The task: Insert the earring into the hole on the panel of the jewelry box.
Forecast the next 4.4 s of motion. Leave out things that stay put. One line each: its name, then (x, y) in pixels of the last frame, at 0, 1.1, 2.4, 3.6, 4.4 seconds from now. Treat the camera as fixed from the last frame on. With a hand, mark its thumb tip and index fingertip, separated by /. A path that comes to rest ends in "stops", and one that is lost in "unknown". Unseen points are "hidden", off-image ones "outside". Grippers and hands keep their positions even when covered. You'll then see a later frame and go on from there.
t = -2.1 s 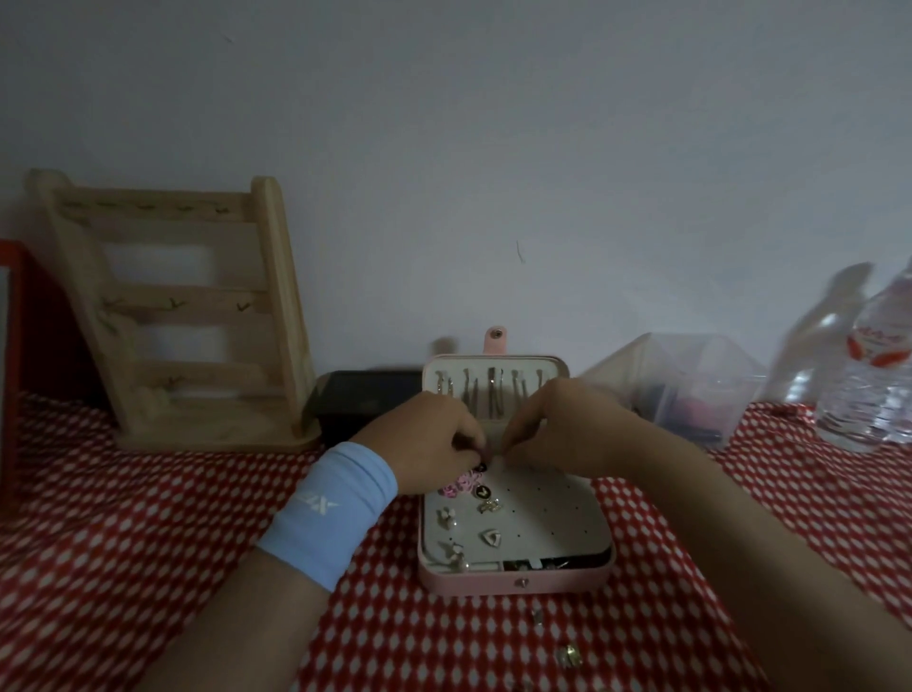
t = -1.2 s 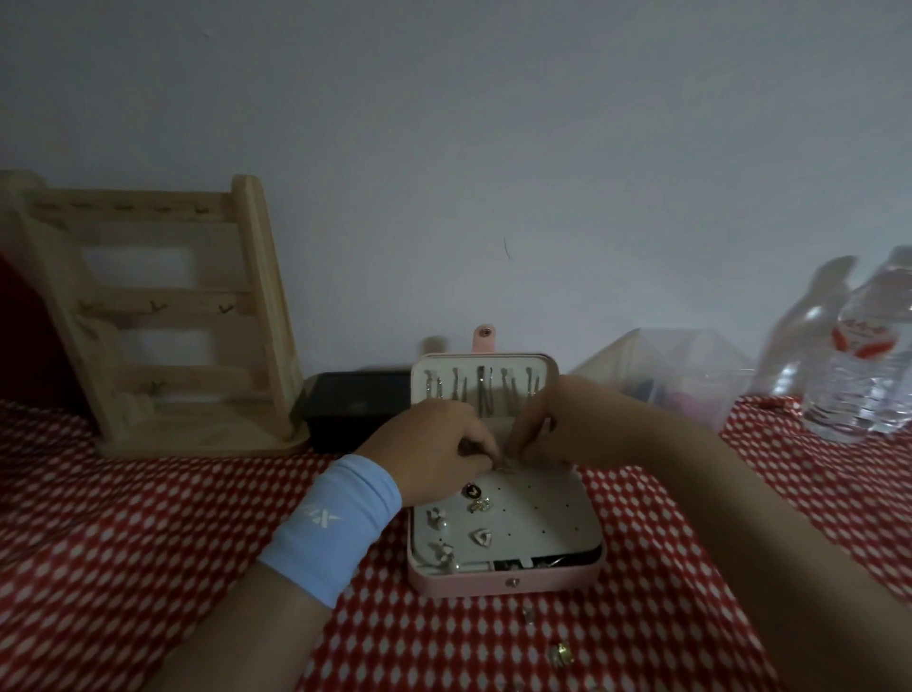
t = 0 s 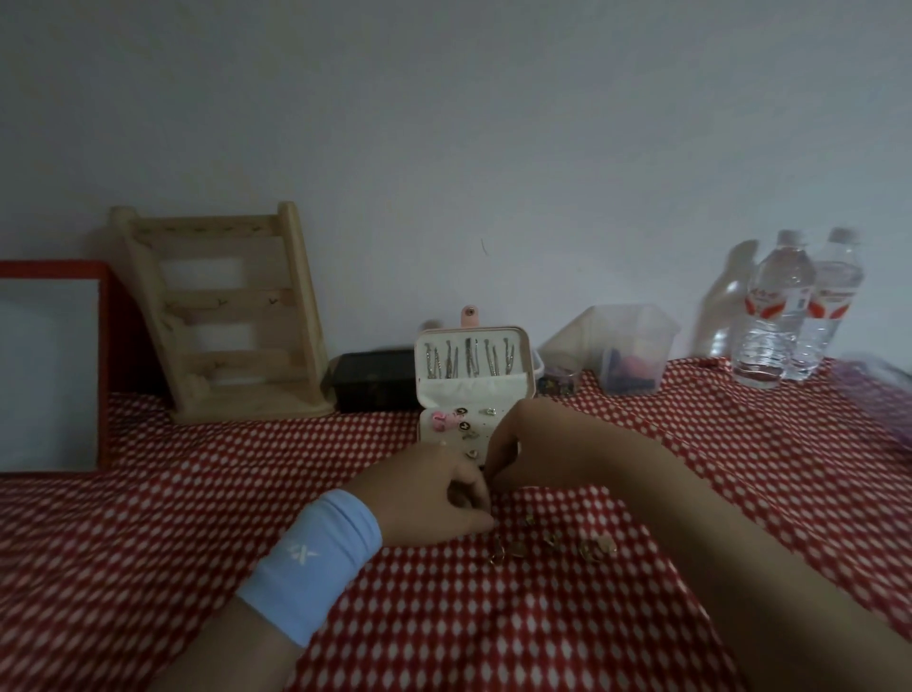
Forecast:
small gold stud earring: (486, 481) (481, 448) (474, 421) (497, 400) (499, 407)
left hand: (497, 517)/(497, 510) (473, 445)/(483, 444) (468, 430)/(469, 420) (485, 398)/(495, 394) (486, 405)/(496, 401)
right hand: (488, 481)/(481, 479) (494, 452)/(482, 442) (481, 414)/(478, 438) (503, 402)/(494, 398) (504, 406)/(492, 403)

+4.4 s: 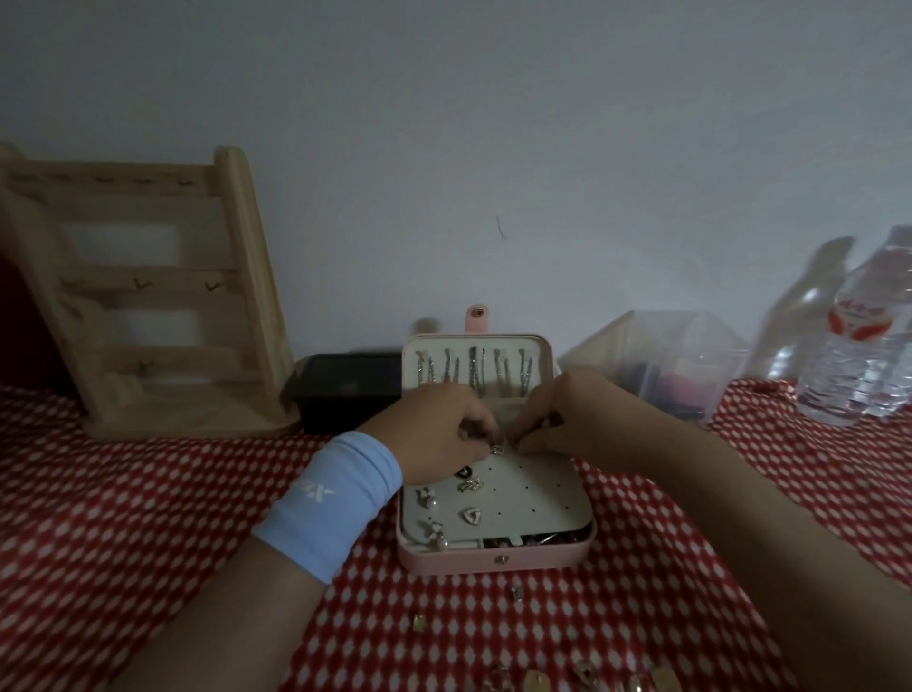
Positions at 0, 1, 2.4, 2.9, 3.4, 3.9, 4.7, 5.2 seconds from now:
left hand: (493, 443)/(506, 436) (492, 516)/(500, 505) (488, 521)/(480, 507) (447, 450)/(447, 450) (445, 432)/(450, 437) (488, 390)/(473, 388) (466, 431)/(474, 435) (462, 447)/(483, 447)
right hand: (517, 444)/(501, 438) (483, 439)/(475, 437) (480, 484)/(481, 499) (461, 491)/(455, 498) (455, 469)/(452, 452) (480, 412)/(478, 402) (485, 434)/(471, 432) (486, 436)/(467, 437)

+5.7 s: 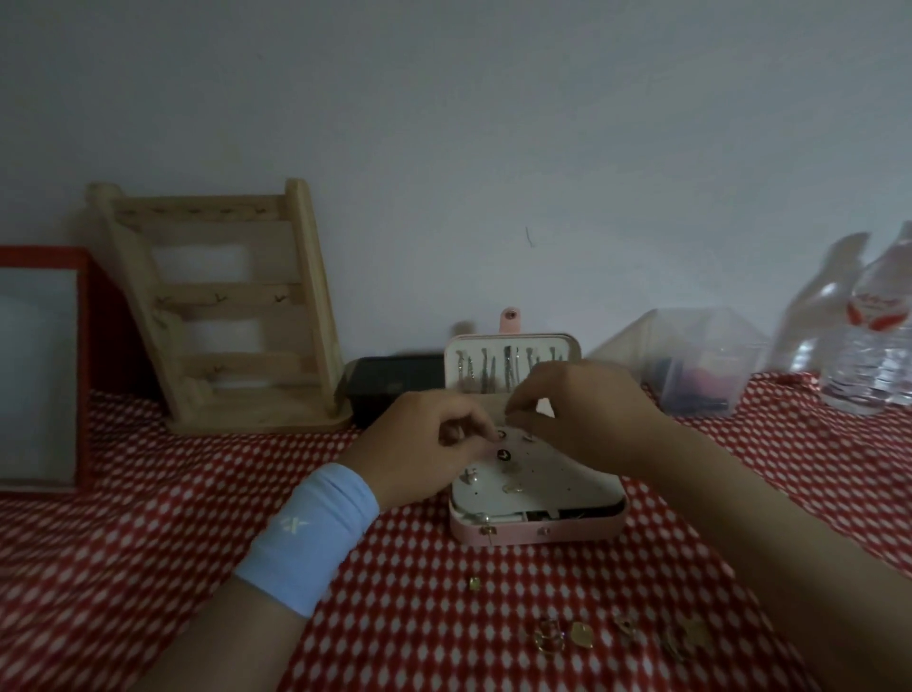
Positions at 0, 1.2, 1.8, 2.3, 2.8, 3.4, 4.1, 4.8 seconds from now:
round gold stud earring: (475, 584) (475, 584) (475, 584) (475, 584) (475, 584) (475, 584) (475, 584) (463, 545)
pearl earring: (487, 532) (469, 434) (473, 427) (478, 455) (468, 473) (463, 481) (484, 488) hidden
left hand: (487, 438)/(499, 438) (460, 436)/(476, 438) (463, 430)/(476, 421) (473, 456)/(456, 425) (464, 467)/(476, 459) (467, 466)/(479, 456) (476, 488)/(478, 481) (461, 544)/(475, 532)
right hand: (503, 416)/(501, 410) (467, 448)/(464, 439) (477, 439)/(472, 429) (482, 460)/(472, 453) (477, 487)/(460, 479) (469, 496)/(450, 491) (487, 482)/(475, 476) (470, 539)/(461, 539)

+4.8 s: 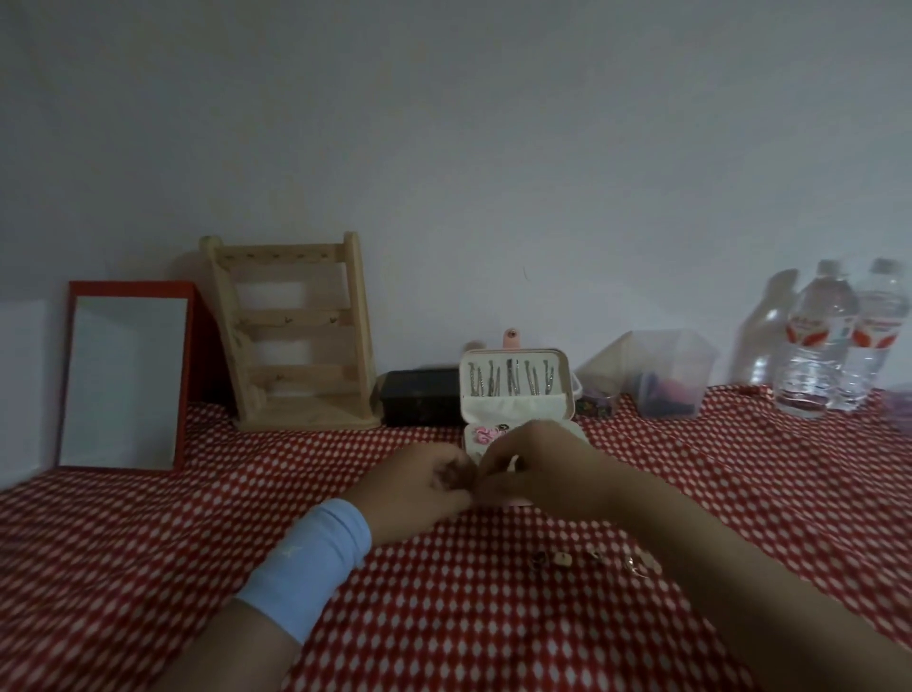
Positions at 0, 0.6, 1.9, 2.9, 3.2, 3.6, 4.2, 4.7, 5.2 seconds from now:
round gold stud earring: (475, 492) (534, 401) (556, 419) (565, 424) stops
tiny crystal earring: (549, 515) (549, 515) (549, 515) (539, 504) (537, 501) (540, 473) (534, 432) (542, 365) (539, 383)
left hand: (473, 491)/(483, 484) (523, 402)/(532, 408) (547, 415)/(553, 418) (552, 443)/(556, 445) (529, 504)/(526, 513) (542, 488)/(547, 482) (530, 430)/(531, 431) (540, 369)/(544, 367) (536, 387)/(540, 388)
right hand: (479, 485)/(473, 487) (548, 400)/(530, 392) (568, 421)/(552, 419) (573, 476)/(559, 473) (541, 503)/(549, 497) (542, 470)/(541, 479) (546, 417)/(530, 426) (551, 368)/(548, 369) (545, 386)/(542, 383)

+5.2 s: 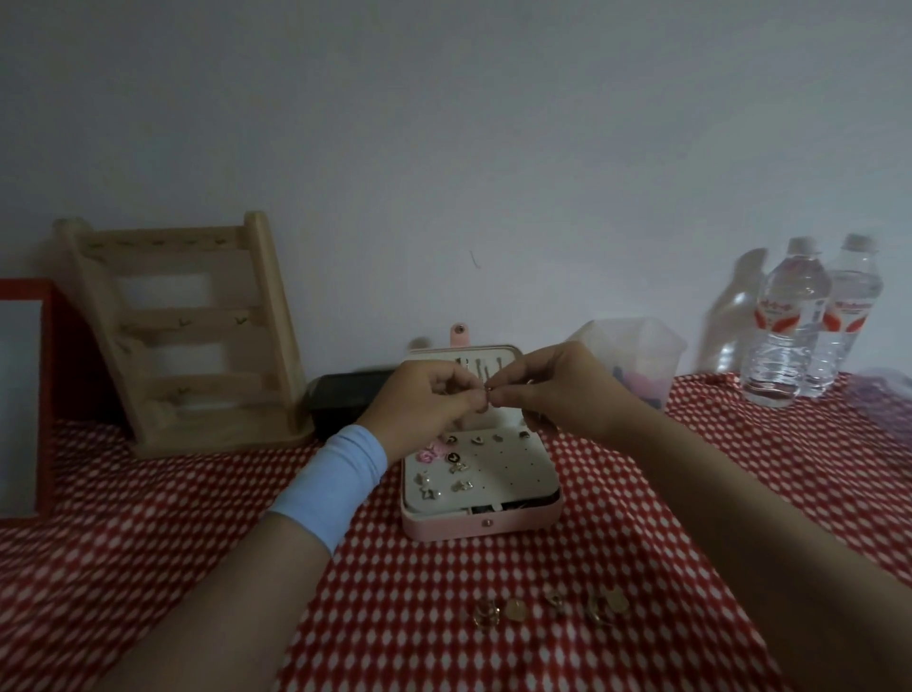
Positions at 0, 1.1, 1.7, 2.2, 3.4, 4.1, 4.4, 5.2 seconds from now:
tiny crystal earring: (487, 392) (497, 434) (508, 451) (505, 456) (502, 422) (506, 432) (511, 456) (497, 461)
left hand: (484, 396)/(488, 397) (482, 437)/(492, 429) (482, 441)/(500, 419) (491, 459)/(507, 461) (501, 424)/(494, 413) (508, 430)/(495, 408) (497, 450)/(503, 444) (492, 464)/(501, 461)
right hand: (494, 396)/(491, 392) (509, 437)/(490, 433) (514, 450)/(497, 448) (510, 447)/(498, 452) (507, 426)/(509, 426) (516, 431)/(508, 430) (521, 455)/(506, 447) (504, 452)/(494, 450)

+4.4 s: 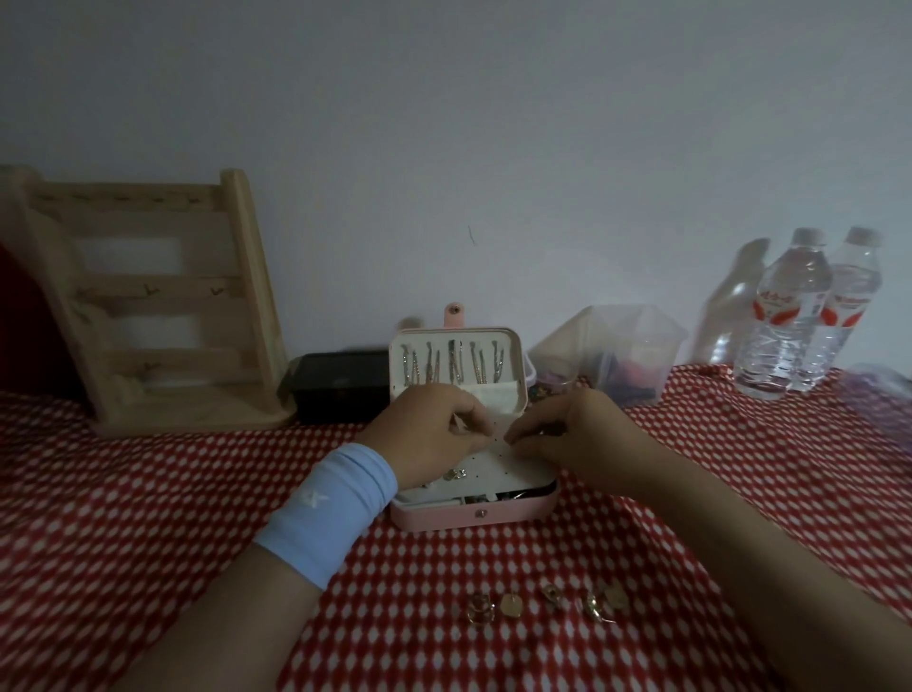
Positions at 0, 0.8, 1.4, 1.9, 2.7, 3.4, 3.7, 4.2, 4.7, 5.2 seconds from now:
gold hoop earring: (480, 609) (480, 609) (472, 598) (465, 589) (465, 433) (480, 381) (470, 436) (464, 447) stops
left hand: (493, 437)/(499, 431) (487, 451)/(496, 448) (489, 642)/(470, 618) (469, 597)/(470, 597) (455, 442)/(470, 433) (471, 389)/(477, 387) (465, 437)/(470, 434) (460, 445)/(470, 446) (466, 448)/(473, 445) (466, 453)/(474, 444)
right hand: (518, 442)/(502, 435) (499, 439)/(489, 437) (484, 586)/(470, 576) (466, 587)/(456, 576) (476, 452)/(467, 435) (490, 382)/(485, 378) (479, 436)/(466, 427) (479, 439)/(461, 433) stops

